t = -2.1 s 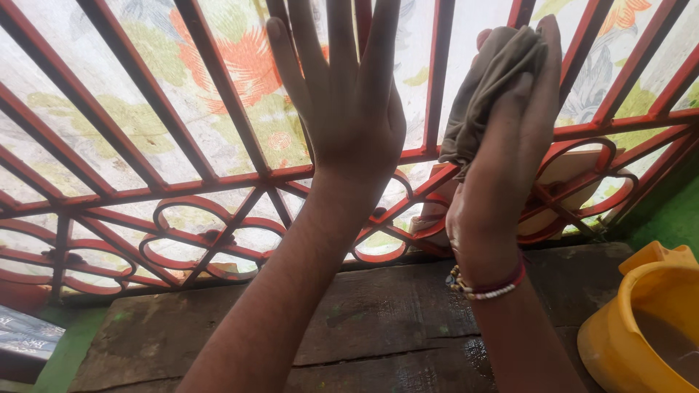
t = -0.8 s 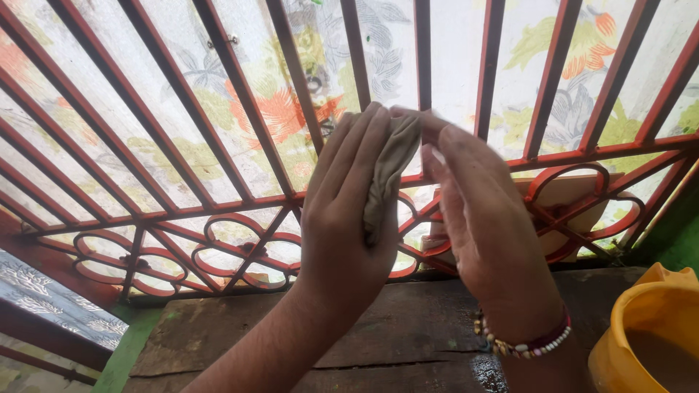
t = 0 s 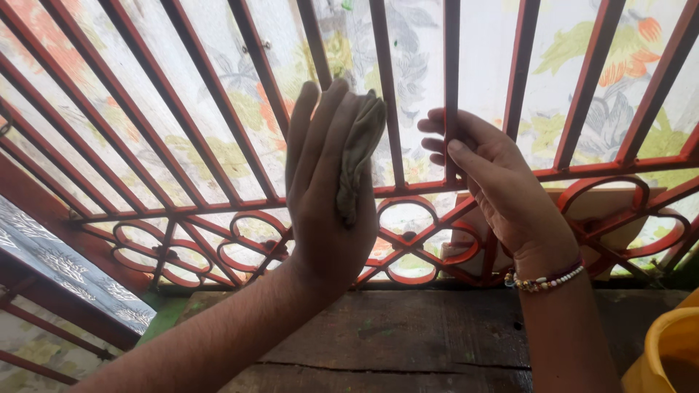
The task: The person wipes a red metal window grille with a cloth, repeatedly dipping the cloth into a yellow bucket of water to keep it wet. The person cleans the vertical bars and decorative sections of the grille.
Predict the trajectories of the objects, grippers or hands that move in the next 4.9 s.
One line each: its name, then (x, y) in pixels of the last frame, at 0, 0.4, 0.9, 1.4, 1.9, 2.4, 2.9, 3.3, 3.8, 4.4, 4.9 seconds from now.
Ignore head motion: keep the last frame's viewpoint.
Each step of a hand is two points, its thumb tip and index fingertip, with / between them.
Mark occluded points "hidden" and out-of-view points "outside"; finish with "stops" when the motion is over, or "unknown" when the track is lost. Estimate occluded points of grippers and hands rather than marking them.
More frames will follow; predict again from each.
grey-green cloth: (360, 147) outside (405, 48) (381, 40) outside (391, 150) outside (382, 24) (324, 25) (308, 30) (337, 134)
left hand: (355, 144)/(350, 96) outside (414, 66)/(422, 6) (382, 49)/outside outside (412, 154)/(415, 113) outside (407, 39)/outside (354, 39)/outside (340, 43)/outside (360, 139)/(360, 103)
right hand: (448, 143)/(431, 116) (446, 133)/(428, 113) (445, 130)/(431, 109) (441, 144)/(432, 109) (434, 153)/(430, 115) (443, 141)/(435, 103) (445, 143)/(431, 110) (447, 141)/(432, 110) stops

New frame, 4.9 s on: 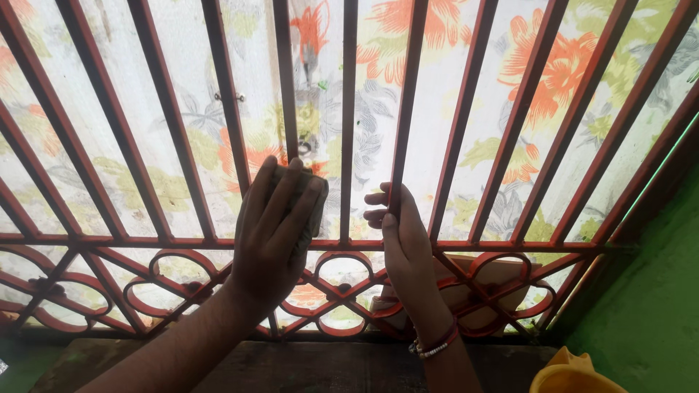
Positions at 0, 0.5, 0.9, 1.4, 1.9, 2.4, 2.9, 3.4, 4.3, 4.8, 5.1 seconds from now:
grey-green cloth: (297, 202) (299, 173) (300, 152) (291, 105) (296, 127) (286, 206) (233, 20) (232, 47) (210, 93) (250, 90) (233, 124)
right hand: (390, 215)/(380, 186) (389, 220)/(379, 190) (389, 219)/(381, 189) (387, 219)/(379, 188) (387, 220)/(378, 191) (377, 221)/(376, 189) (390, 220)/(387, 189) (397, 227)/(410, 192) (365, 227)/(403, 181) stops

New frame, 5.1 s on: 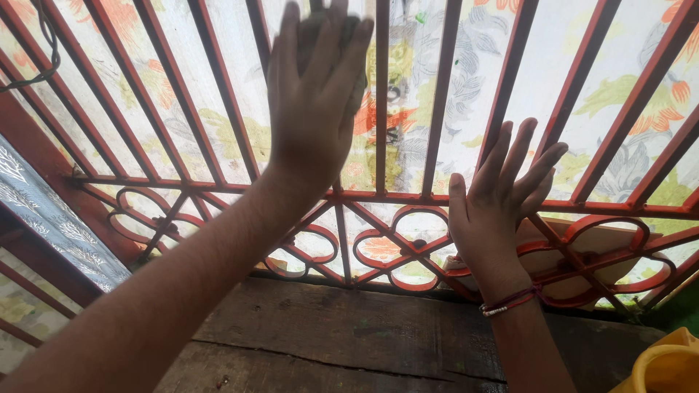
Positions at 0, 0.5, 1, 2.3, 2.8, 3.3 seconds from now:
grey-green cloth: (333, 49) (327, 167) (359, 13) (292, 18) (297, 167) outside
left hand: (342, 80)/(359, 33) (349, 155)/(360, 127) (361, 2)/outside (289, 3)/outside (305, 158)/(320, 123) outside

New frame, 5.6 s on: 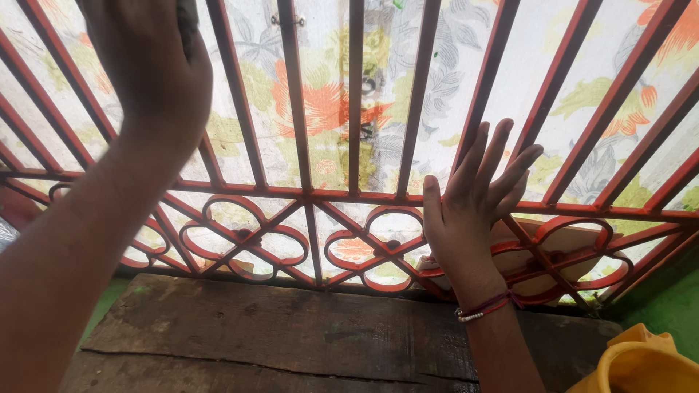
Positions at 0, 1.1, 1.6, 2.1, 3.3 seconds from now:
grey-green cloth: (187, 22) (198, 31) (198, 149) outside (120, 28)
left hand: (183, 42)/outside (194, 49)/outside (206, 143)/(207, 100) outside (141, 50)/outside

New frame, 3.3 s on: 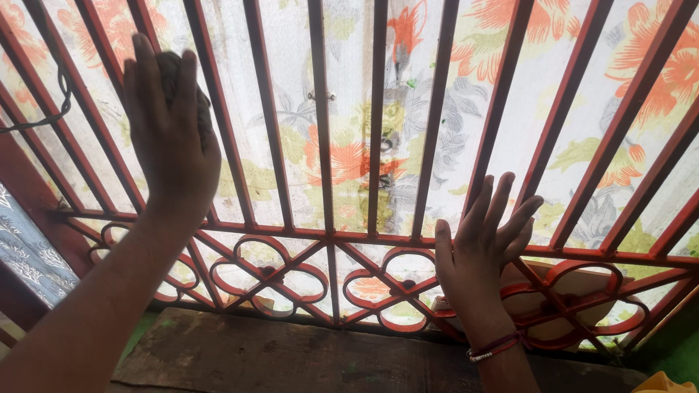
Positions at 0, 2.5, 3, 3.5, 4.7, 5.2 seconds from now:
grey-green cloth: (180, 96) (195, 134) (171, 208) (127, 94) (150, 163) (182, 266)
left hand: (193, 111)/(190, 64) (191, 135)/(181, 105) (177, 197)/(176, 163) (126, 82)/(119, 73) (157, 166)/(147, 135) (192, 263)/(154, 230)
right hand: (441, 225)/(492, 179) (389, 245)/(394, 200) (389, 245)/(393, 199) (390, 249)/(393, 201) (385, 252)/(386, 206) (385, 251)/(387, 207)

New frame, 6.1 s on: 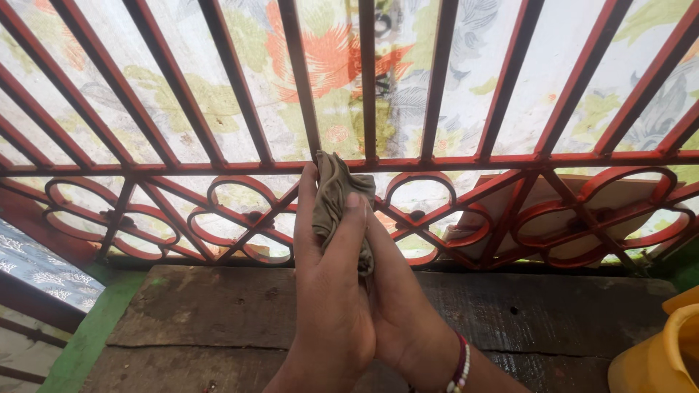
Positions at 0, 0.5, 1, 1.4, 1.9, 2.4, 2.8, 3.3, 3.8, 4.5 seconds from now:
grey-green cloth: (339, 202) (385, 166) (495, 179) outside outside outside outside hidden hidden outside
left hand: (348, 196)/(323, 166) (360, 187)/(321, 140) (382, 192)/(366, 144) (387, 197)/(376, 143) (436, 205)/(431, 147) (452, 255)/(460, 190) (471, 236)/(476, 198) (441, 214)/(456, 149) stops
right hand: (367, 213)/(323, 221) (391, 181)/(369, 168) (476, 194)/(491, 160) (683, 213)/outside outside outside outside unknown

